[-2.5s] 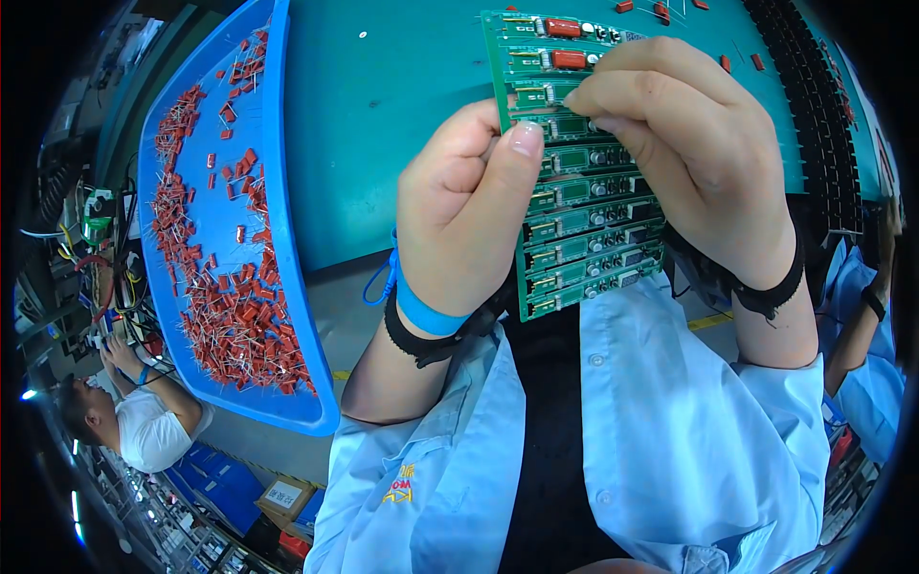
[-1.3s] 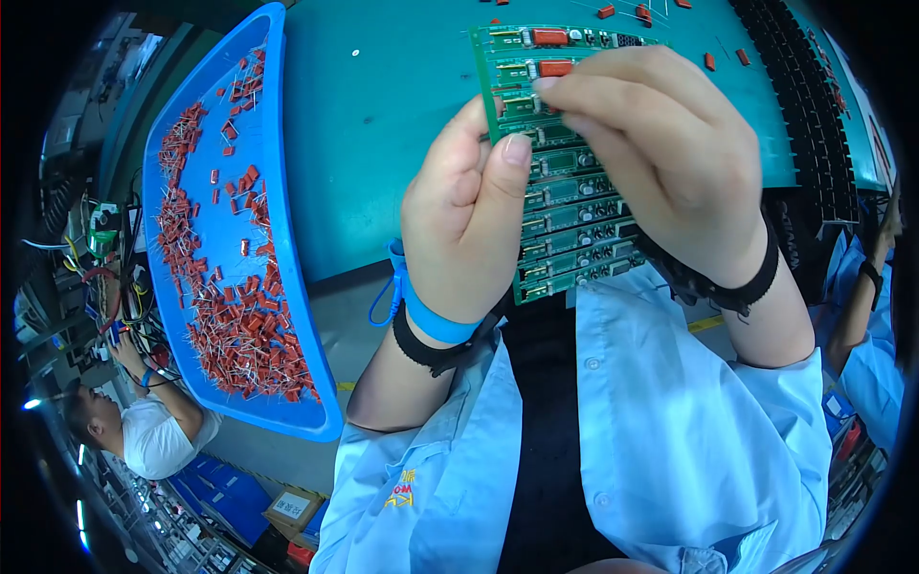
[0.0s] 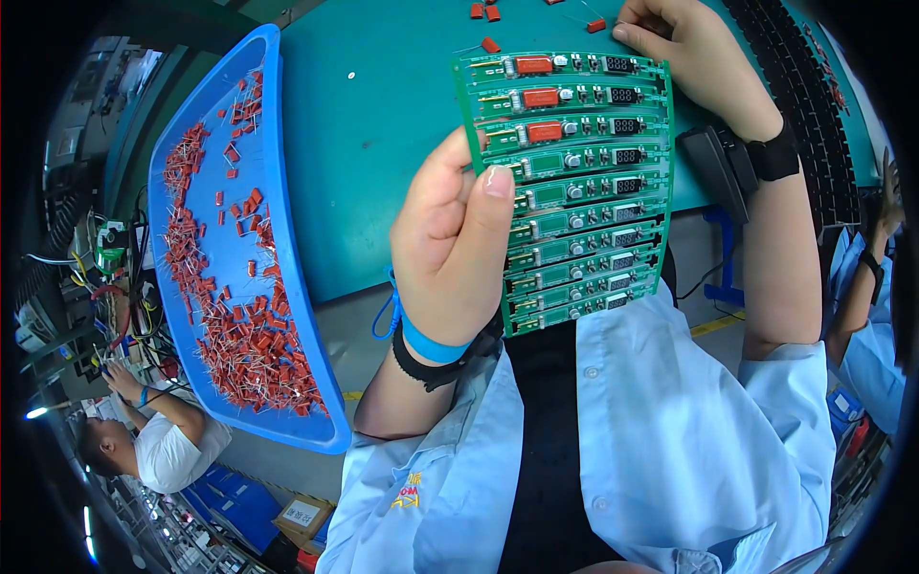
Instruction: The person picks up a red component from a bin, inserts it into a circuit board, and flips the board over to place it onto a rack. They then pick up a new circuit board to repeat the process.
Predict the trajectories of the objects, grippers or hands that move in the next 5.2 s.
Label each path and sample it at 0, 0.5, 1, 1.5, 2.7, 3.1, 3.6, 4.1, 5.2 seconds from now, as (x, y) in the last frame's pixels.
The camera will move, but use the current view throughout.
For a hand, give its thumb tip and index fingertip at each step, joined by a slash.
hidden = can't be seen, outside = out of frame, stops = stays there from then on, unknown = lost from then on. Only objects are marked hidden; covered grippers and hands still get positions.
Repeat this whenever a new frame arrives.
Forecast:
green circuit board panel: (577, 189) (572, 194) (572, 195) (572, 195) hidden (565, 197) (561, 200) hidden (562, 202)
red capacitor: hidden (643, 21) (652, 37) (665, 63) hidden (613, 153) (568, 145) hidden hidden
right hand: (627, 42)/(627, 24) (643, 13)/(638, 11) (660, 10)/outside (668, 73)/(636, 32) (644, 163)/(604, 137) (630, 160)/(603, 125) (593, 146)/(565, 118) (582, 169)/(557, 147) (600, 174)/(573, 168)

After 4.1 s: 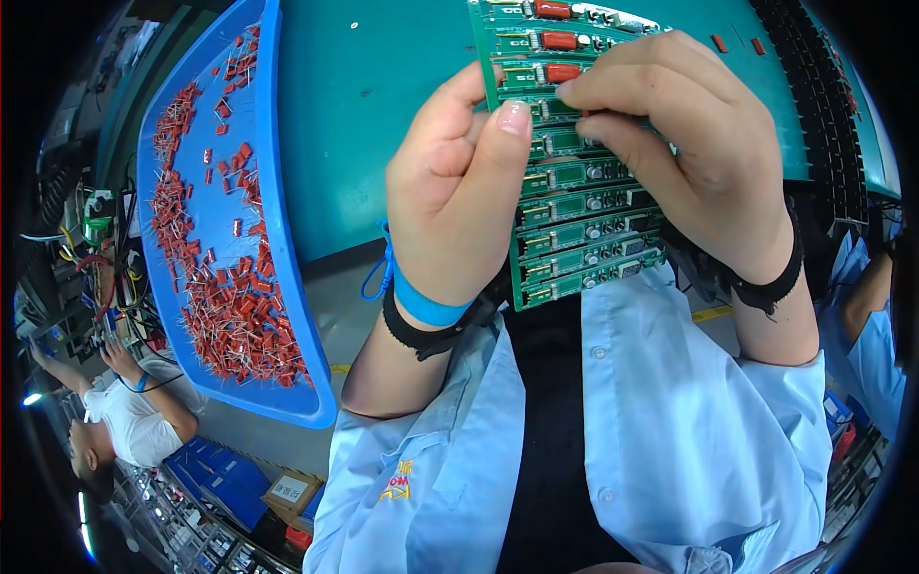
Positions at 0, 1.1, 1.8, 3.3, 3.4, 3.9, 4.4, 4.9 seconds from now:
green circuit board panel: hidden (582, 154) (579, 157) (583, 157) (580, 156) (589, 153) (595, 149) (549, 143)
red capacitor: hidden hidden hidden (575, 117) (571, 118) (565, 116) (459, 86) (459, 86)
right hand: (604, 121)/(581, 93) (622, 130)/(596, 116) (621, 140)/(607, 112) (605, 135)/(590, 112) (610, 131)/(592, 107) (638, 178)/(603, 123) (712, 144)/(689, 92) (739, 78)/(745, 50)

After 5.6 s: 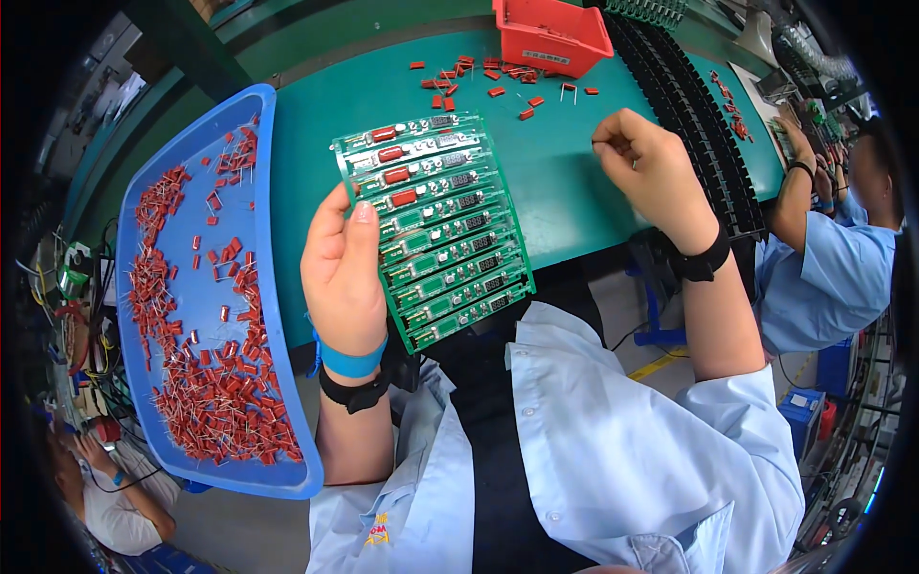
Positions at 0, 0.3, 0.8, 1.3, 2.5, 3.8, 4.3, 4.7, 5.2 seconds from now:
green circuit board panel: (450, 234) (437, 230) (438, 224) stops
red capacitor: (573, 124) (558, 119) (533, 110) (527, 124) (519, 171) (476, 213) (471, 212) (463, 202) (456, 196)
right hand: (604, 151)/(604, 145) (546, 125)/(535, 116) (532, 124)/(524, 107) (526, 138)/(508, 106) (528, 176)/(507, 158) (488, 218)/(455, 205) (480, 215)/(453, 200) (463, 218)/(448, 198) (455, 213)/(438, 196)

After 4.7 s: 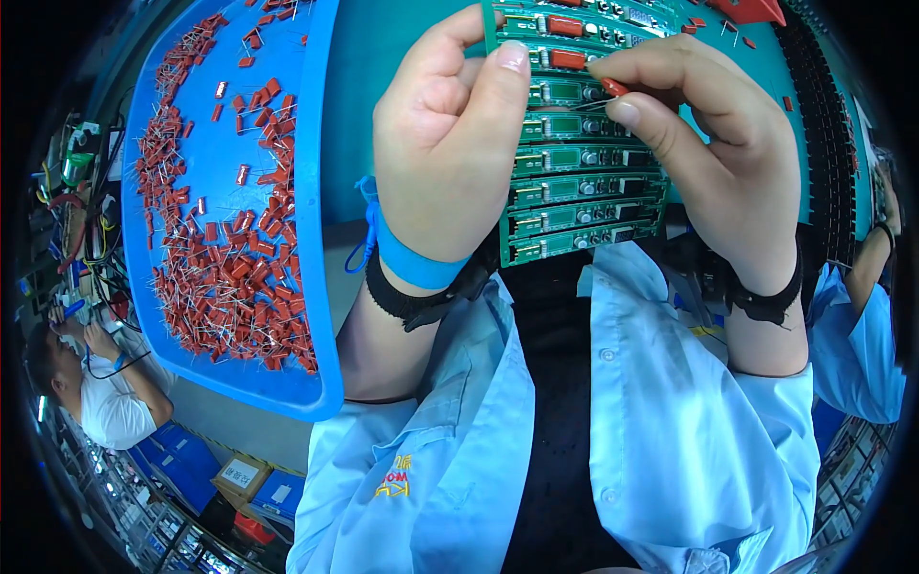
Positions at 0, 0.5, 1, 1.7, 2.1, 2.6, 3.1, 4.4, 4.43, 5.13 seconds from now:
green circuit board panel: (582, 100) (579, 98) (583, 100) (587, 102) (581, 108) (588, 109) (587, 103) (596, 119) stops
red capacitor: (615, 89) (604, 79) (598, 94) (575, 98) (551, 102) stops
right hand: (622, 108)/(608, 75) (613, 97)/(595, 67) (606, 112)/(593, 77) (598, 123)/(583, 95) (631, 156)/(615, 121) (692, 23)/outside (694, 8)/(702, 8) (692, 5)/(693, 8) (692, 5)/(693, 8) outside/(700, 2)

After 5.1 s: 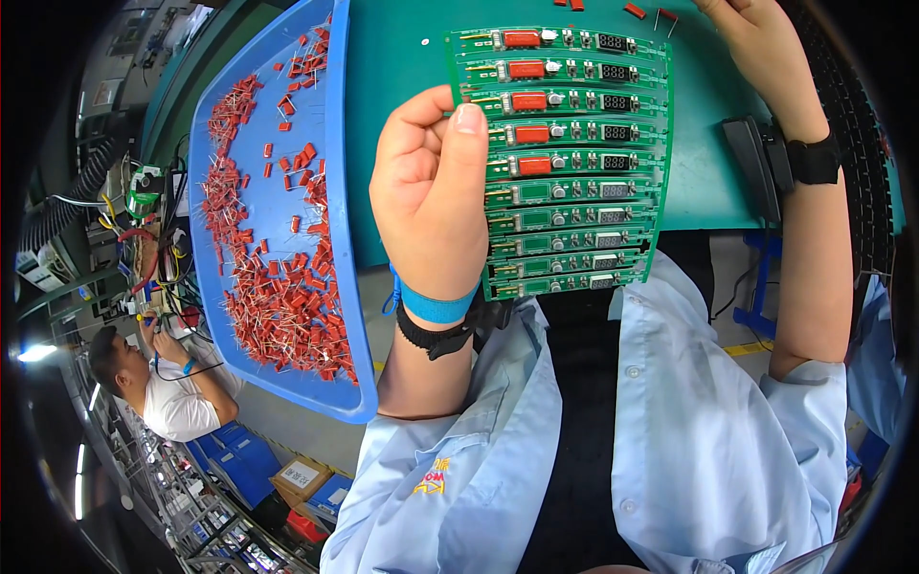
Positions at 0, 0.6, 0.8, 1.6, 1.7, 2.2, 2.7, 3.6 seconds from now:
red capacitor: hidden hidden hidden hidden outside (691, 55) (669, 128) (634, 179)
left hand: (470, 111)/(463, 87) (444, 108)/(440, 86) (451, 108)/(444, 85) (456, 103)/(451, 78) (458, 104)/(452, 78) (456, 106)/(454, 79) stops
right hand: outside (690, 6)/outside outside outside outside (713, 47)/(675, 10) (686, 131)/(658, 69) (655, 186)/(636, 151)

